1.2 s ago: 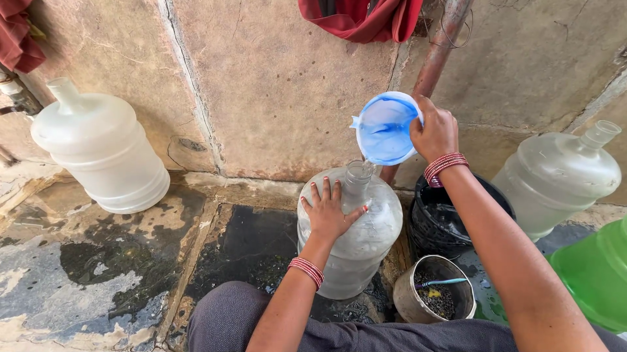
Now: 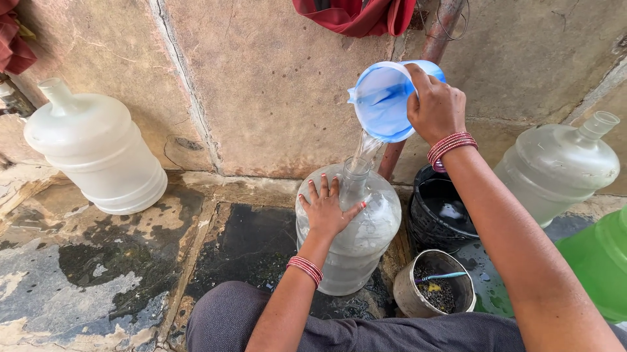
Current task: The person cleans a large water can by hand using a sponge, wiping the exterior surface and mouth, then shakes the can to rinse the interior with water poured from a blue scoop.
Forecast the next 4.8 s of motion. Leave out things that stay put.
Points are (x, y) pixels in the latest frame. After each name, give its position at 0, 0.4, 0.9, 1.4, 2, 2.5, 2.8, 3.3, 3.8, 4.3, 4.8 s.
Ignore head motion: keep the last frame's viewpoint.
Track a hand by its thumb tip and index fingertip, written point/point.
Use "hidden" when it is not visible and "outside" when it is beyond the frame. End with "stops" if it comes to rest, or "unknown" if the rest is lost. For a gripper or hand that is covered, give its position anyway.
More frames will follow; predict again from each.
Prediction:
large clear plastic water can: (349, 230) (349, 230) (349, 230) (334, 221) (359, 189) (328, 182) (364, 203) (385, 201) (418, 145) (342, 219) (374, 150)
blue and white plastic scoop: (392, 100) (383, 110) (441, 180) (431, 207) (431, 207) (431, 207) (431, 207) (431, 207) (431, 207) (431, 207) hidden
left hand: (364, 205)/(334, 178) (362, 205)/(333, 178) (356, 204)/(329, 176) (270, 224)/(272, 223) (277, 251)/(293, 237) (276, 254)/(289, 238) (305, 253)/(322, 242) (297, 251)/(322, 243) (232, 172)/(285, 159) (279, 175)/(251, 185) (298, 162)/(268, 134)
right hand: (415, 93)/(410, 64) (403, 107)/(395, 79) (457, 167)/(457, 157) (321, 176)/(332, 154) (352, 96)/(372, 71) (307, 95)/(317, 71) (336, 96)/(354, 74) (399, 99)/(429, 94) outside (462, 215)/(454, 215) (491, 193)/(464, 196)

